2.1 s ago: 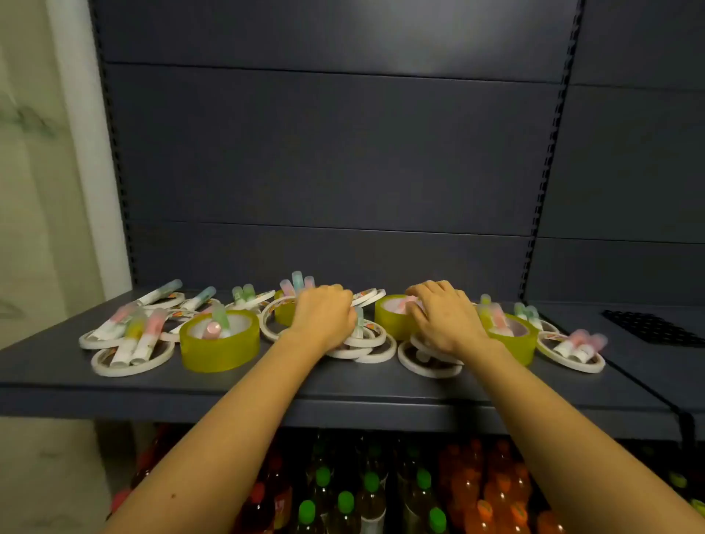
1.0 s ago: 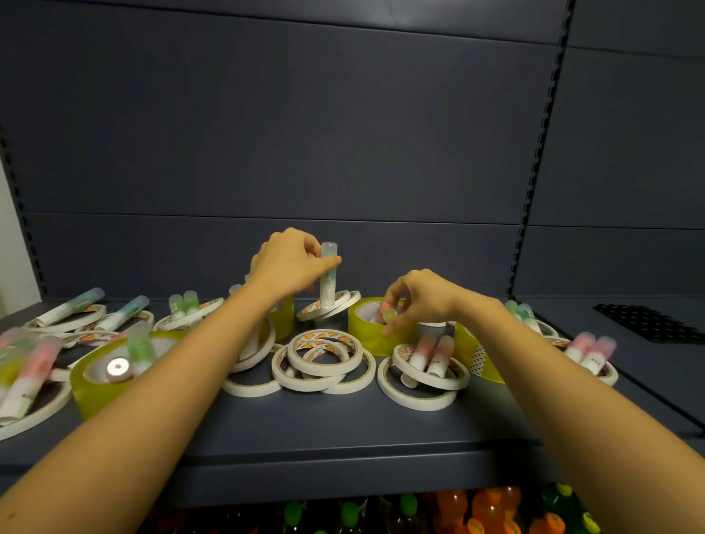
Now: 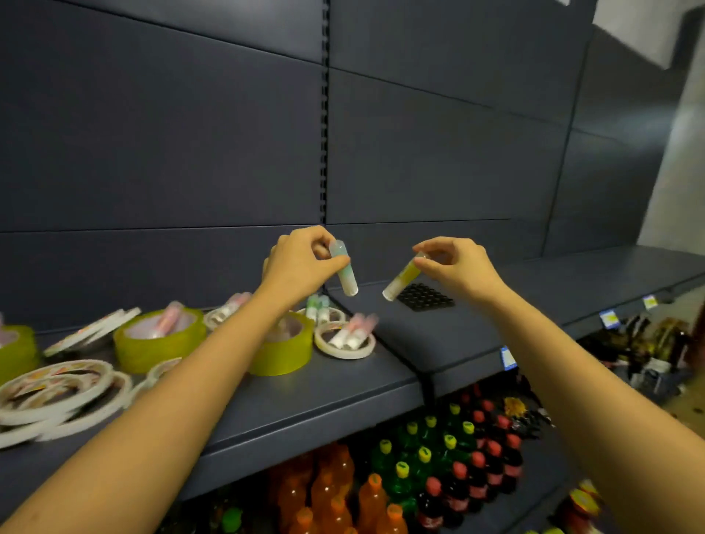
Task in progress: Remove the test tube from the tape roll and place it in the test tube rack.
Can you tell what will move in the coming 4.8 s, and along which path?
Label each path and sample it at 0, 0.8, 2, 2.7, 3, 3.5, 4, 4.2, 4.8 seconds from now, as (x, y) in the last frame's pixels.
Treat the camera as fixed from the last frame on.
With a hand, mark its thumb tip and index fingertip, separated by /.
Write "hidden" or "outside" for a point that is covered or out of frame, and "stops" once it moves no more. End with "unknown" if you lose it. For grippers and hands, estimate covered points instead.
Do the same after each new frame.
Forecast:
blue-capped tube: (344, 268) (436, 268) (403, 270) stops
yellow-capped tube: (404, 279) (483, 282) (418, 262) (411, 269) stops
lilac-capped tube: (361, 333) (361, 333) (361, 333) (361, 333) (361, 333) (361, 333) (361, 333) (361, 333) (396, 292)
left hand: (346, 255)/(339, 253) (434, 255)/(427, 249) (404, 262)/(396, 256) (399, 255)/(389, 254) (385, 256)/(379, 237) (340, 259)/(331, 258) (324, 292)/(315, 292) (331, 297)/(326, 298) (376, 310)/(359, 316)
right hand: (415, 255)/(413, 246) (490, 265)/(482, 257) (420, 250)/(413, 244) (410, 258)/(407, 251) (410, 256)/(400, 249) (402, 248)/(390, 244) (371, 289)/(367, 296) (369, 297)/(380, 314) (405, 276)/(406, 275)

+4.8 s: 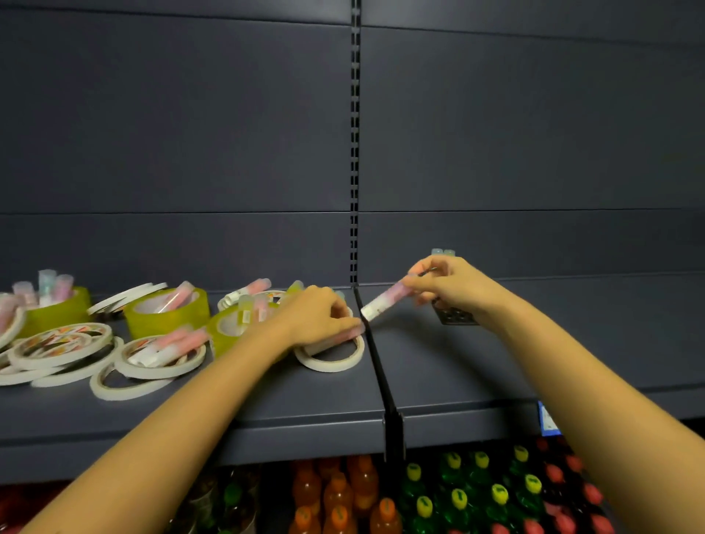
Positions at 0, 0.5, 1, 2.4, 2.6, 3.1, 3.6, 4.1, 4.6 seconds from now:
lilac-capped tube: (388, 298) (473, 284) (510, 276) (471, 271) stops
pink-capped tube: (335, 338) (375, 298) (460, 267) stops
blue-capped tube: (332, 306) (332, 306) (332, 306) (332, 306) (332, 306) (332, 306) (332, 306) (337, 303) (399, 280)
green-capped tube: (319, 305) (319, 305) (319, 305) (319, 305) (319, 305) (319, 305) (319, 305) (319, 305) (358, 290)
left hand: (362, 317)/(350, 321) (396, 283)/(385, 277) (463, 256)/(460, 252) (458, 240)/(447, 228) (423, 229)/(410, 223) (333, 247)/(323, 252) (286, 251)/(278, 255) (302, 261)/(293, 267) (350, 300)/(332, 293)
right hand: (402, 280)/(407, 279) (489, 268)/(494, 264) (518, 261)/(519, 253) (472, 253)/(470, 245) (470, 255)/(466, 246) (459, 224)/(450, 219) (329, 283)/(351, 299) (333, 279)/(345, 285) (404, 258)/(410, 255)

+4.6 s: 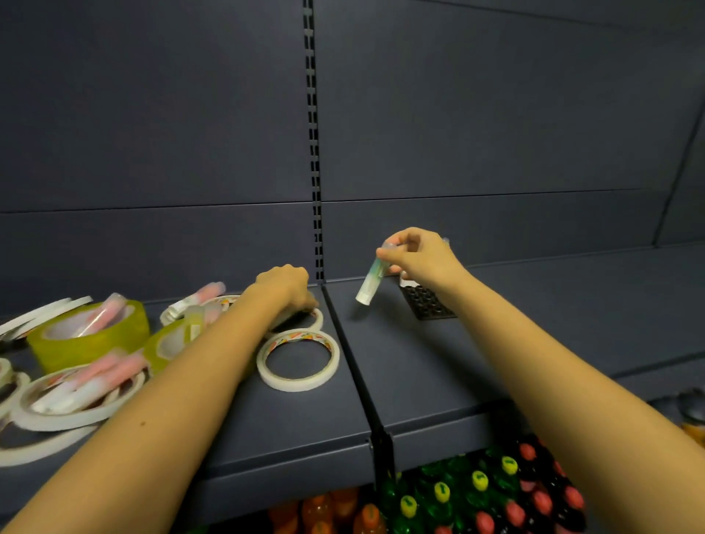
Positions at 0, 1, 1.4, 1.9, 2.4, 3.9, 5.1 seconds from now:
blue-capped tube: (373, 276) (461, 256) (455, 260) stops
green-capped tube: (327, 290) (410, 252) (414, 255) (418, 260) (414, 266) stops
yellow-capped tube: (193, 325) (193, 325) (193, 325) (193, 325) (193, 325) (193, 325) (296, 260)
pink-capped tube: (211, 317) hidden hidden hidden hidden (212, 329) (382, 273)
left hand: (320, 301)/(298, 294) (421, 235)/(409, 229) (425, 238)/(411, 232) (426, 245)/(416, 238) (420, 248)/(406, 242) (154, 306)/(155, 316) (305, 234)/(290, 236)
right hand: (378, 251)/(384, 247) (459, 241)/(463, 231) (454, 243)/(451, 235) (455, 249)/(447, 224) (470, 247)/(457, 241) (192, 327)/(210, 308) (376, 259)/(385, 241)

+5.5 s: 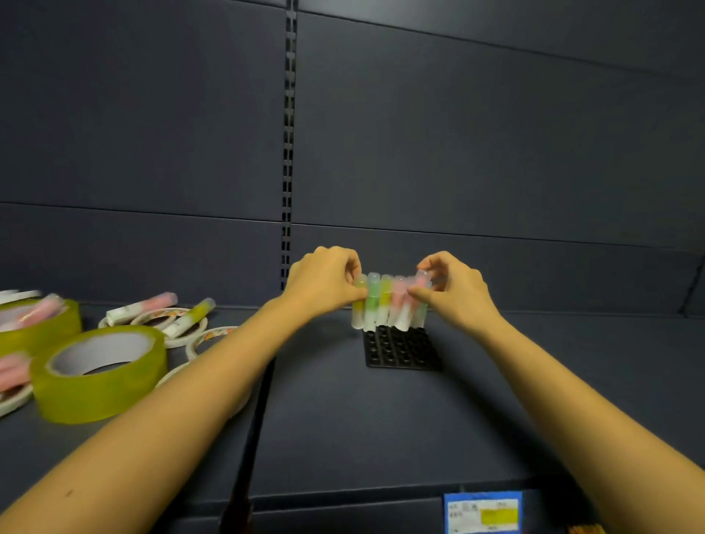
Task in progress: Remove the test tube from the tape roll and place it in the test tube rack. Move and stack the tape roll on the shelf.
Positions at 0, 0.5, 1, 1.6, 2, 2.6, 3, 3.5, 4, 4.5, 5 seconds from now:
yellow-capped tube: (359, 302) (389, 302) stops
pink-capped tube: (411, 302) (426, 297) (410, 303) (398, 305) stops
wide yellow tape roll: (99, 372) (99, 372) (99, 372) (99, 372) (99, 372) (99, 372) (107, 371) (122, 359) (348, 349) (601, 392) (614, 370)
thin white tape roll: (202, 391) (202, 391) (202, 391) (202, 391) (202, 391) (202, 391) (205, 392) (246, 379) (468, 397) outside outside
left hand: (366, 287)/(359, 279) (400, 288)/(386, 279) (389, 281)/(378, 272) (316, 254)/(307, 245) (252, 252)/(237, 246) (118, 267)/(94, 271) (84, 347)/(44, 325) (83, 331)/(60, 312) (313, 325)/(300, 316) (583, 366)/(569, 355) (617, 352)/(580, 336)
right hand: (406, 287)/(416, 269) (423, 287)/(431, 270) (409, 289)/(413, 275) (399, 282)/(395, 268) (400, 286)/(398, 274) (348, 289)/(358, 284) (224, 358)/(272, 385) (267, 358)/(301, 376) (498, 380)/(520, 417) outside outside

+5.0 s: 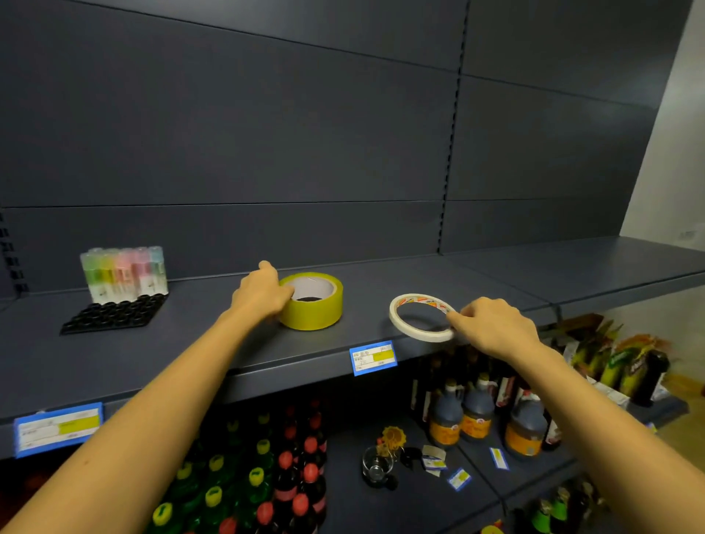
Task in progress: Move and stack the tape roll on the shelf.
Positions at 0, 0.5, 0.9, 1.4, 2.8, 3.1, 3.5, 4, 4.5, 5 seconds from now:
thin white tape roll: (424, 317) (446, 292) (443, 284) (434, 287) stops
left hand: (286, 284)/(269, 277) (351, 228)/(330, 224) (382, 236)/(367, 233) (345, 259)/(328, 259) outside outside outside outside outside outside
right hand: (446, 304)/(461, 331) (464, 278)/(482, 299) (458, 274)/(477, 285) (408, 264)/(401, 263) outside outside outside outside outside (8, 284)/(18, 280)

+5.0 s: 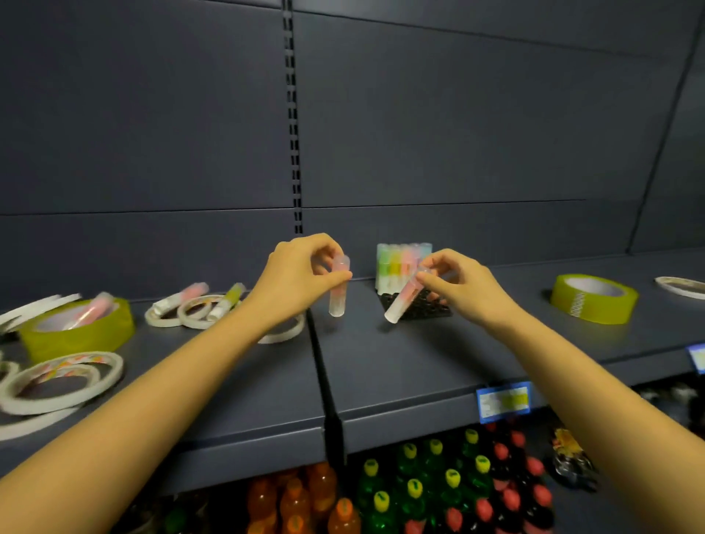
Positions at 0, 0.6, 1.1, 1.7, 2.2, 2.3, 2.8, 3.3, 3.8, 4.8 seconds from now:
pink-capped tube: (408, 295) (470, 272) (458, 260) (441, 267) (437, 267) stops
pink-capped tube: (339, 286) (429, 269) (428, 267) stops
thin white tape roll: (60, 381) (60, 381) (60, 381) (60, 381) (60, 381) (60, 381) (60, 381) (60, 381) (100, 337) (634, 317)
thin white tape roll: (28, 416) (28, 416) (28, 416) (28, 416) (28, 416) (28, 416) (28, 416) (28, 416) (47, 399) (525, 310)
left hand: (349, 272)/(343, 266) (429, 264)/(428, 253) (430, 257)/(422, 247) (416, 251)/(422, 236) (338, 240)/(341, 230) (314, 242)/(318, 235) (122, 296)/(133, 293) outside (21, 392)/outside (504, 288)/(481, 309)
right hand: (417, 274)/(419, 270) (470, 257)/(471, 251) (457, 243)/(455, 240) (439, 247)/(435, 239) (434, 253)/(428, 242) (434, 250)/(427, 241) (299, 278)/(302, 277) (108, 334)/(156, 345) (123, 312)/(157, 324) (649, 300)/(680, 334)

